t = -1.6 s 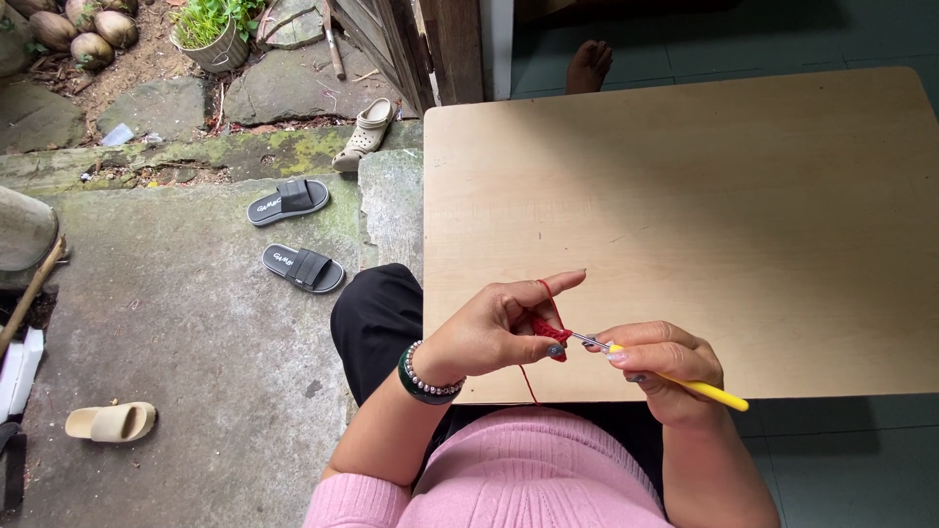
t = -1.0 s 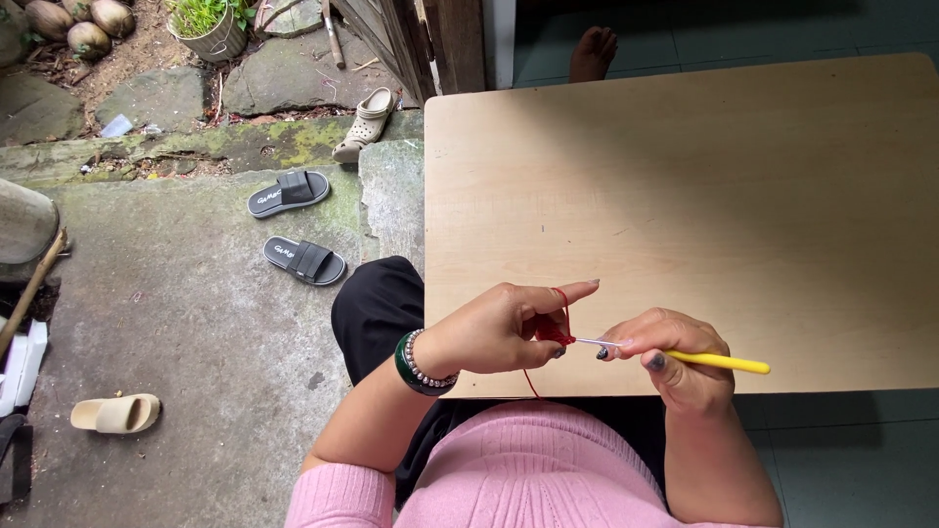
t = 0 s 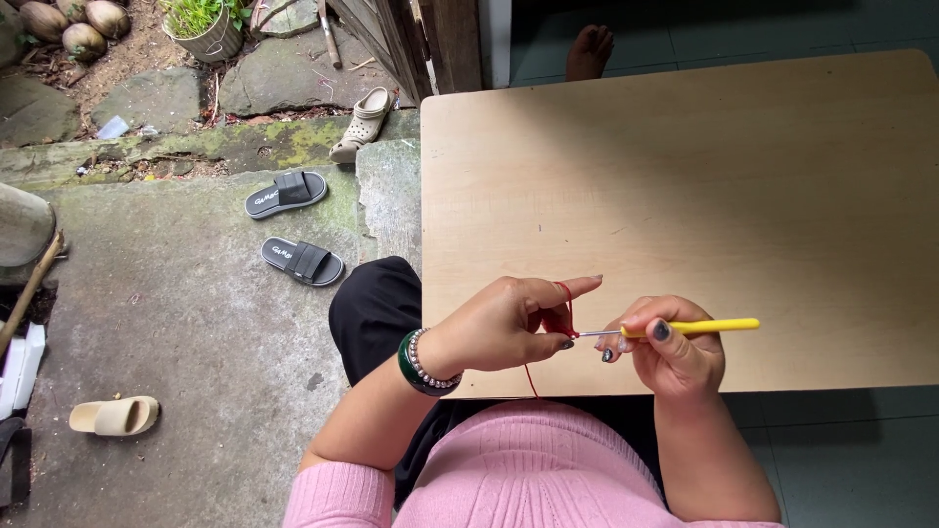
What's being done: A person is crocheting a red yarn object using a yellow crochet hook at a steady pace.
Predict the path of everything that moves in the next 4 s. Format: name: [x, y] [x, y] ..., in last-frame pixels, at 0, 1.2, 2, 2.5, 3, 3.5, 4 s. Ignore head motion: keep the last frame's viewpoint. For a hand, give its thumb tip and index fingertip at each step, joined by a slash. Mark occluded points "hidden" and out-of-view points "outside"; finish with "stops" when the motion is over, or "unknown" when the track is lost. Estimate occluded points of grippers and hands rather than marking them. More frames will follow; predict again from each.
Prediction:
yellow crochet hook: [668, 329] [648, 311] [659, 329] [659, 331] [661, 343] [669, 360] [667, 359]
red crochet piece with yarn: [556, 326] [563, 300] [569, 330] [567, 339] [565, 342] stops
left hand: [567, 340]/[592, 311] [579, 317]/[582, 260] [575, 342]/[597, 276] [565, 346]/[598, 284] [562, 352]/[598, 287] stops
right hand: [656, 324]/[629, 328] [635, 300]/[620, 288] [652, 332]/[633, 322] [651, 337]/[635, 328] [642, 351]/[628, 340] [644, 370]/[636, 366] [639, 367]/[629, 358]

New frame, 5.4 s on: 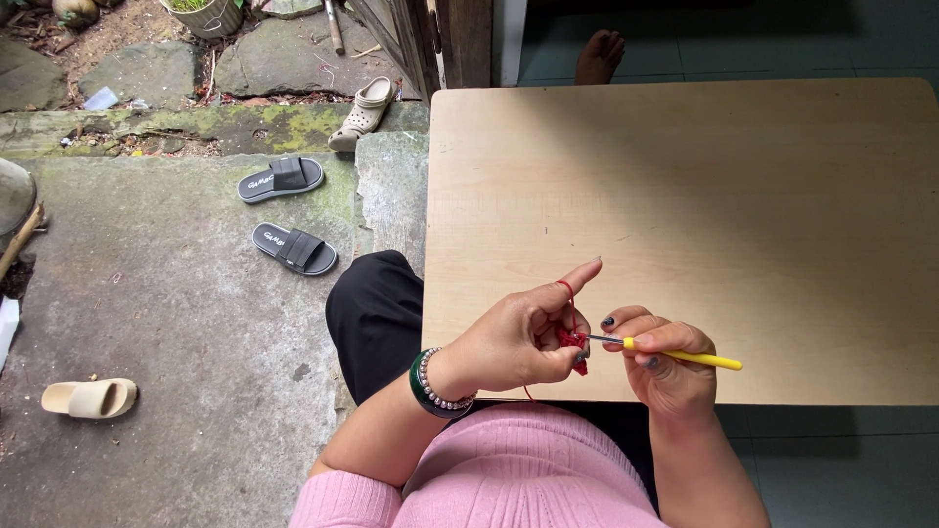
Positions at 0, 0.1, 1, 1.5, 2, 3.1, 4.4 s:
yellow crochet hook: [660, 351] [659, 351] [670, 379] [672, 378] [672, 369] [636, 326] [650, 344]
red crochet piece with yarn: [572, 345] [571, 345] [560, 347] [569, 342] [565, 340] [574, 312] [571, 335]
left hand: [577, 356]/[596, 268] [580, 359]/[599, 270] [562, 358]/[597, 287] [571, 349]/[602, 285] [570, 350]/[607, 296] [586, 327]/[594, 303] [578, 348]/[588, 263]
right hand: [643, 358]/[637, 349] [639, 360]/[637, 352] [649, 381]/[635, 388] [643, 382]/[639, 386] [651, 377]/[643, 370] [621, 319]/[615, 306] [656, 346]/[630, 329]

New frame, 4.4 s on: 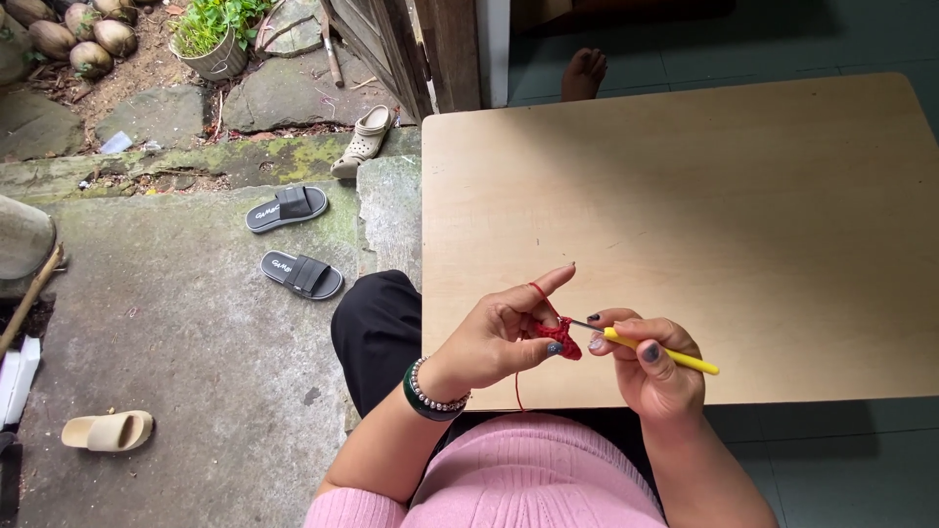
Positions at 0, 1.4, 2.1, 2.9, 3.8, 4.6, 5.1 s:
yellow crochet hook: [641, 345] [633, 362] [629, 355] [640, 363] [662, 387] [631, 323] [624, 322]
red crochet piece with yarn: [560, 339] [563, 335] [581, 338] [582, 356] [545, 356] [570, 325] [569, 318]
left hand: [567, 350]/[573, 268] [574, 341]/[587, 295] [580, 338]/[579, 274] [575, 348]/[588, 297] [549, 357]/[544, 374] [567, 333]/[572, 299] [565, 328]/[566, 273]
right hand: [646, 346]/[621, 331] [626, 360]/[614, 346] [636, 357]/[618, 339] [636, 370]/[622, 355] [649, 393]/[633, 384] [637, 317]/[623, 304] [632, 318]/[619, 302]

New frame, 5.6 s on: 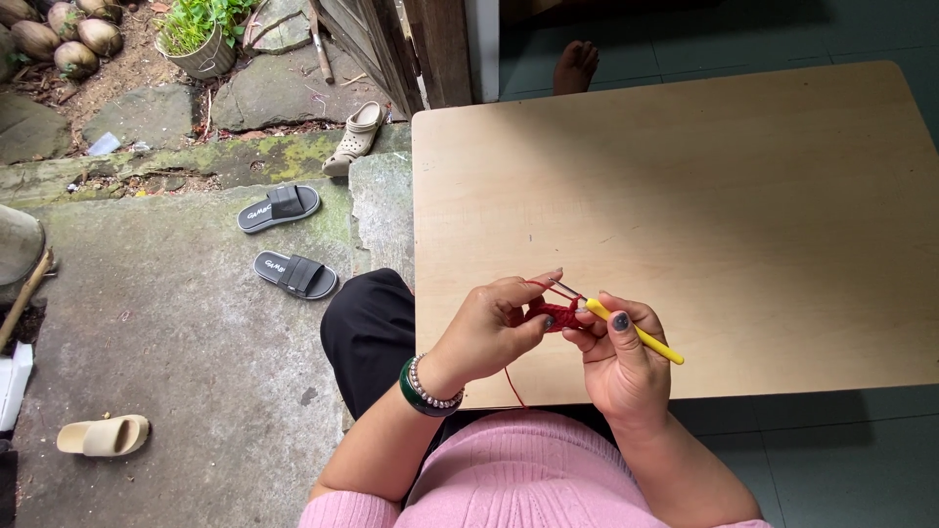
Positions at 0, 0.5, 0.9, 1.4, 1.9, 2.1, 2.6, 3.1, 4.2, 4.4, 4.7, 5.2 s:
yellow crochet hook: [621, 321] [625, 321] [627, 327] [626, 329] [622, 320] [633, 325] [652, 338] [645, 360] [654, 365] [651, 368] [626, 376] [615, 380]
red crochet piece with yarn: [558, 315] [557, 319] [560, 320] [568, 312] [568, 323] [572, 320] [558, 334] [558, 324] [568, 326] [568, 328] [575, 331] [560, 335]
left hand: [548, 319]/[558, 281] [559, 322]/[577, 265] [560, 322]/[571, 274] [560, 318]/[567, 267] [571, 329]/[581, 286] [569, 323]/[581, 288] [561, 337]/[583, 305] [556, 329]/[577, 305] [561, 324]/[579, 286] [569, 324]/[579, 285] [576, 328]/[589, 289] [565, 329]/[586, 302]
right hand: [620, 316]/[609, 297] [629, 317]/[615, 298] [630, 322]/[611, 303] [624, 320]/[612, 296] [637, 315]/[613, 305] [640, 317]/[618, 312] [643, 331]/[620, 328] [618, 347]/[600, 341] [633, 345]/[616, 343] [630, 347]/[615, 343] [609, 354]/[600, 336] [595, 375]/[586, 356]

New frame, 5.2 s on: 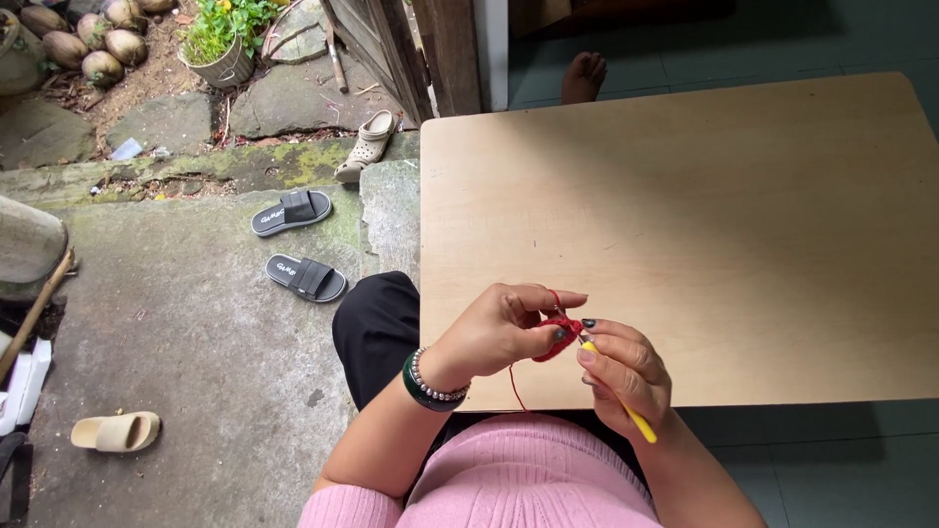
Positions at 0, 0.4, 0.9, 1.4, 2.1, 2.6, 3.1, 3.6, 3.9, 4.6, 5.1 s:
yellow crochet hook: [613, 381] [625, 377] [631, 323] [614, 323] [596, 321] [591, 319] [594, 327] [598, 341] [590, 341] [600, 345] [622, 359]
red crochet piece with yarn: [559, 336] [548, 319] [555, 324] [558, 321] [540, 311] [532, 317] [529, 314] [529, 324] [531, 323] [528, 326] [525, 343]
left hand: [564, 330]/[585, 304] [532, 317]/[565, 301] [569, 330]/[581, 301] [590, 341]/[590, 317] [553, 316]/[549, 266] [552, 329]/[547, 273] [545, 327]/[543, 276] [547, 334]/[549, 291] [544, 320]/[541, 276] [551, 339]/[548, 279] [544, 356]/[552, 302]
right hand: [593, 376]/[585, 357] [608, 374]/[592, 355] [638, 317]/[615, 309] [620, 316]/[599, 304] [596, 311]/[575, 300] [593, 311]/[572, 302] [593, 321]/[574, 310] [592, 334]/[576, 323] [591, 338]/[570, 325] [603, 349]/[581, 334] [613, 367]/[590, 354]

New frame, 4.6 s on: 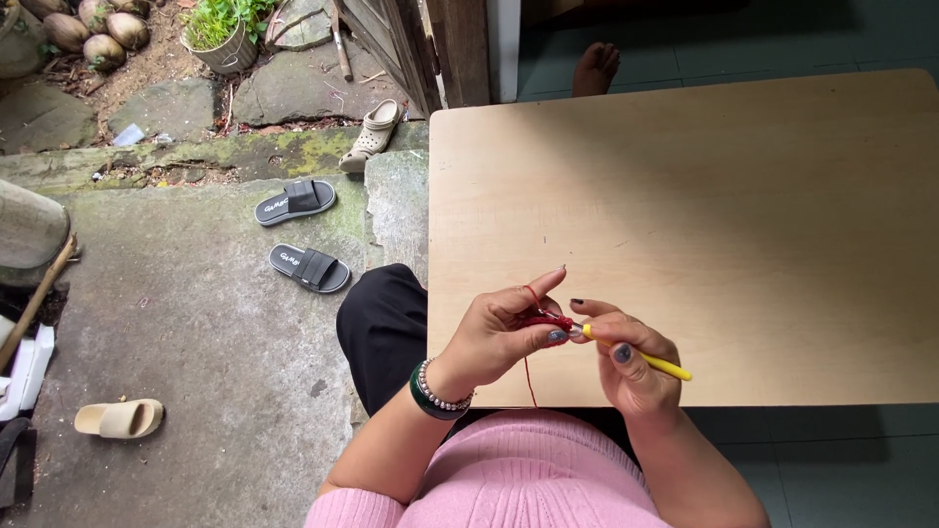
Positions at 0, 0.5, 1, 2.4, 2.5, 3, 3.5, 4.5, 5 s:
yellow crochet hook: [615, 345] [639, 359] [650, 379] [645, 368] [630, 352] [612, 335] [619, 330] stops
red crochet piece with yarn: [541, 324] [538, 340] [537, 346] [545, 343] [545, 340] [548, 320] [550, 313] [560, 314] [560, 306]
left hand: [565, 338]/[562, 276] [558, 354]/[566, 299] [555, 363]/[577, 315] [561, 356]/[576, 333] [572, 346]/[585, 318] [565, 327]/[570, 301] [565, 318]/[567, 277] [571, 325]/[576, 244] [573, 312]/[562, 245]
right hand: [618, 349]/[595, 333] [629, 368]/[606, 353] [640, 385]/[615, 374] [639, 367]/[609, 360] [632, 351]/[606, 346] [615, 331]/[596, 324] [622, 324]/[601, 315] [626, 324]/[606, 313] [630, 324]/[612, 310]

